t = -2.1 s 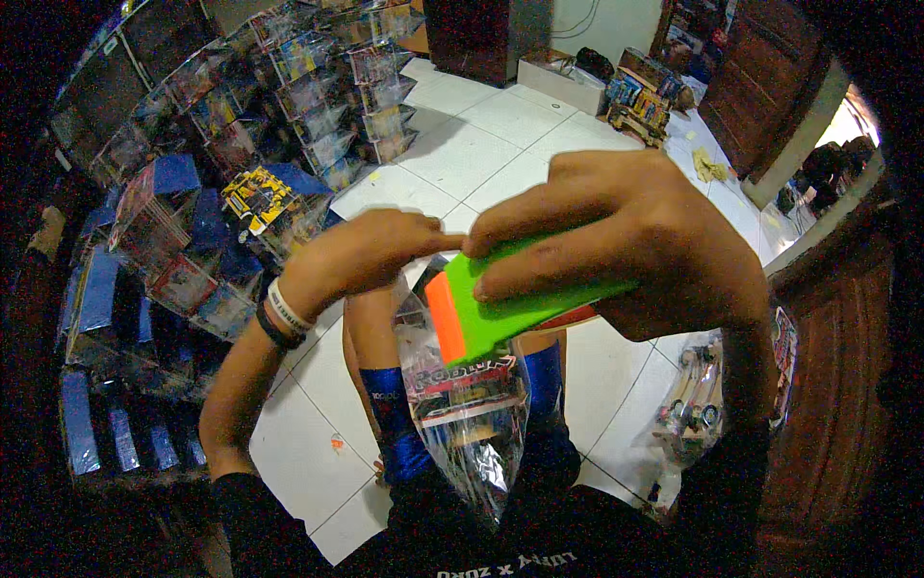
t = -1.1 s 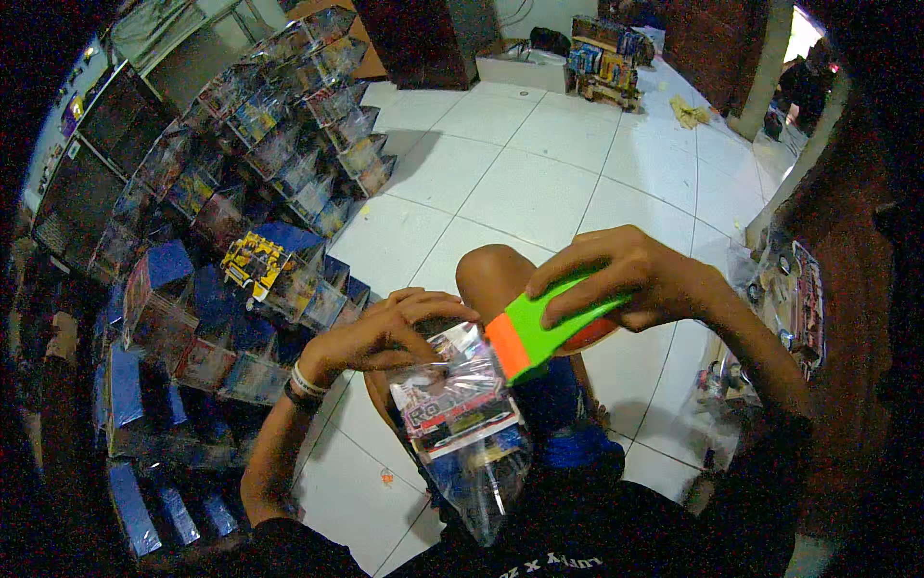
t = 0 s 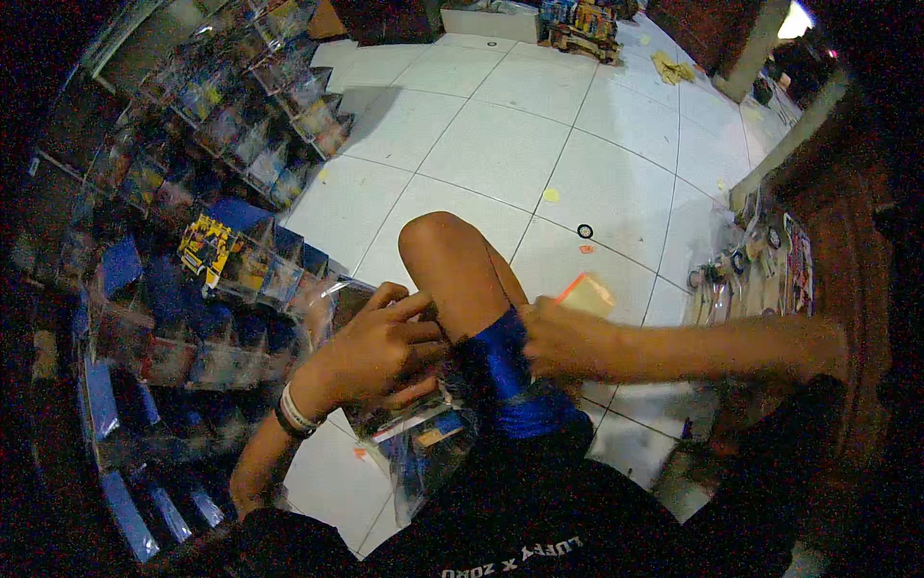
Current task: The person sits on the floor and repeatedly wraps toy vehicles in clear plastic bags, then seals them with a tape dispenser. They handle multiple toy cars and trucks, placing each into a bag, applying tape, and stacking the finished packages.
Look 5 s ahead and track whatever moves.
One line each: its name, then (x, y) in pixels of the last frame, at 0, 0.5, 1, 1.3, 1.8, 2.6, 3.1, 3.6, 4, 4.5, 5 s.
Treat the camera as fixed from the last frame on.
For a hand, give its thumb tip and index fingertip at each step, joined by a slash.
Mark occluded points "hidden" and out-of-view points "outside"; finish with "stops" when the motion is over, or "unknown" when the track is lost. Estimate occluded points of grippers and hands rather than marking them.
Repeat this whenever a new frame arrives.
green and orange tape dispenser: (582, 301) (599, 297) (580, 325) stops
toy truck in clear plastic bag: (404, 405) (379, 362) (383, 347) (381, 347) (423, 358) (486, 360) (462, 328) (406, 242) (400, 246) (411, 289) (411, 295)
left hand: (429, 381)/(431, 358) (286, 274)/(303, 225) (383, 379)/(355, 326) (455, 435)/(435, 417) (543, 465)/(556, 450) (390, 349)/(407, 359) (407, 335)/(402, 327) (443, 348)/(438, 346) (313, 325)/(317, 329) (323, 329)/(323, 338) (353, 311)/(328, 292)
right hand: (542, 349)/(530, 349) (620, 292)/(612, 274) (579, 294)/(600, 269) (454, 376)/(438, 301) (475, 436)/(433, 418) (629, 342)/(620, 394) (510, 284)/(502, 297) (378, 96)/(393, 151) (490, 99)/(484, 137) (494, 166)/(523, 154) (403, 289)/(396, 286)

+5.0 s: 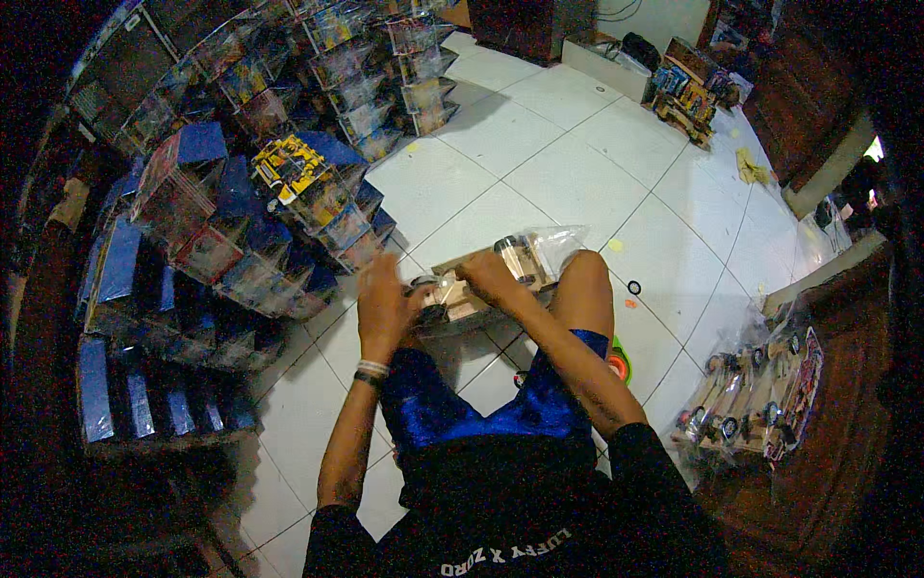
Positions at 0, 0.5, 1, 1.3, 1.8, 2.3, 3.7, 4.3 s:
green and orange tape dispenser: (618, 364) (618, 364) (618, 364) (619, 371) (636, 343) (532, 189) hidden (509, 334)
toy truck in clear plastic bag: (476, 285) (487, 281) (489, 280) (494, 279) (492, 282) (497, 283) (488, 277) (489, 274)
left hand: (414, 280)/(396, 254) (462, 285)/(466, 275) (464, 289)/(473, 276) (470, 285)/(474, 275) (484, 283)/(486, 275) (496, 286)/(496, 281) (478, 267)/(470, 245) (480, 265)/(478, 231)
right hand: (464, 279)/(458, 273) (490, 278)/(484, 272) (553, 275)/(550, 267) (615, 377)/(634, 371) (638, 334)/(652, 338) (540, 176)/(537, 165) (478, 241)/(491, 227) (518, 356)/(522, 325)

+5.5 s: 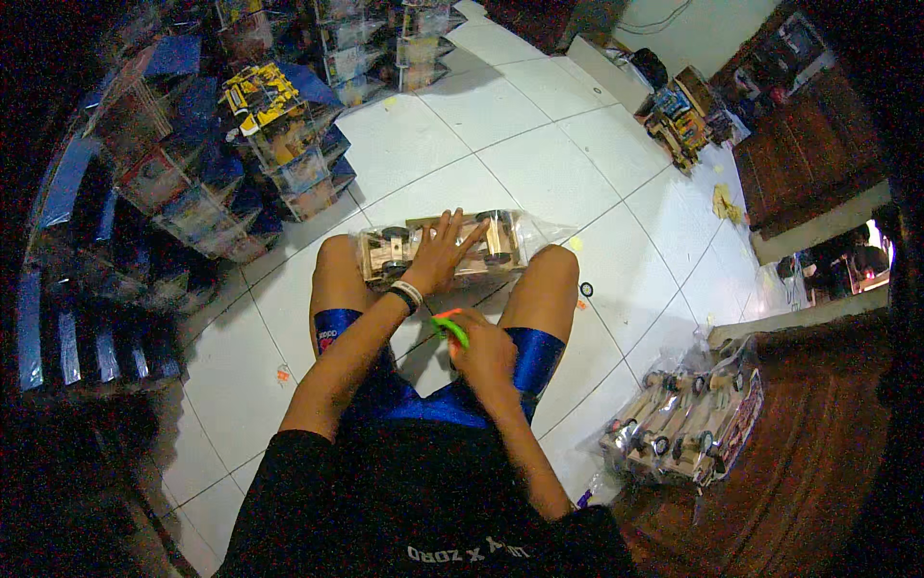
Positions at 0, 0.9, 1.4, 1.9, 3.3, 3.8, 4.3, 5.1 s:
green and orange tape dispenser: (452, 331) (558, 387) (562, 389) (562, 389) (562, 389) (562, 389) (562, 389) (609, 329)
toy truck in clear plastic bag: (443, 247) (433, 244) (440, 234) (507, 271) (444, 301) (439, 289) (436, 297) (470, 317)
left hand: (454, 277)/(487, 221) (436, 275)/(425, 211) (434, 270)/(422, 197) (411, 378)/(413, 273) (464, 464)/(483, 417) (404, 320)/(404, 292) (402, 262)/(446, 257) (511, 255)/(531, 291)
right hand: (456, 341)/(457, 328) (566, 383)/(586, 388) (585, 331)/(606, 328) (514, 307)/(509, 299) (456, 458)/(446, 428) (431, 255)/(442, 249) (581, 248)/(570, 253) (614, 335)/(612, 327)

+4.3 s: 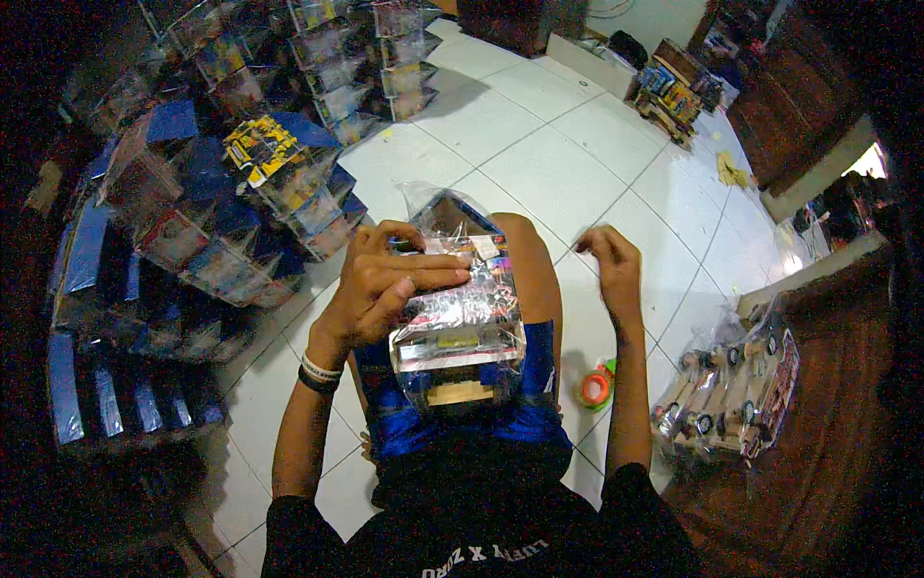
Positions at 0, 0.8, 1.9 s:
green and orange tape dispenser: (596, 384) (634, 317) (467, 325)
toy truck in clear plastic bag: (455, 311) (490, 324) (497, 366)
left hand: (418, 282)/(459, 272) (518, 259)/(545, 290) (403, 249)/(406, 228)
right hand: (591, 242)/(581, 249) (642, 322)/(639, 315) (494, 321)/(431, 307)

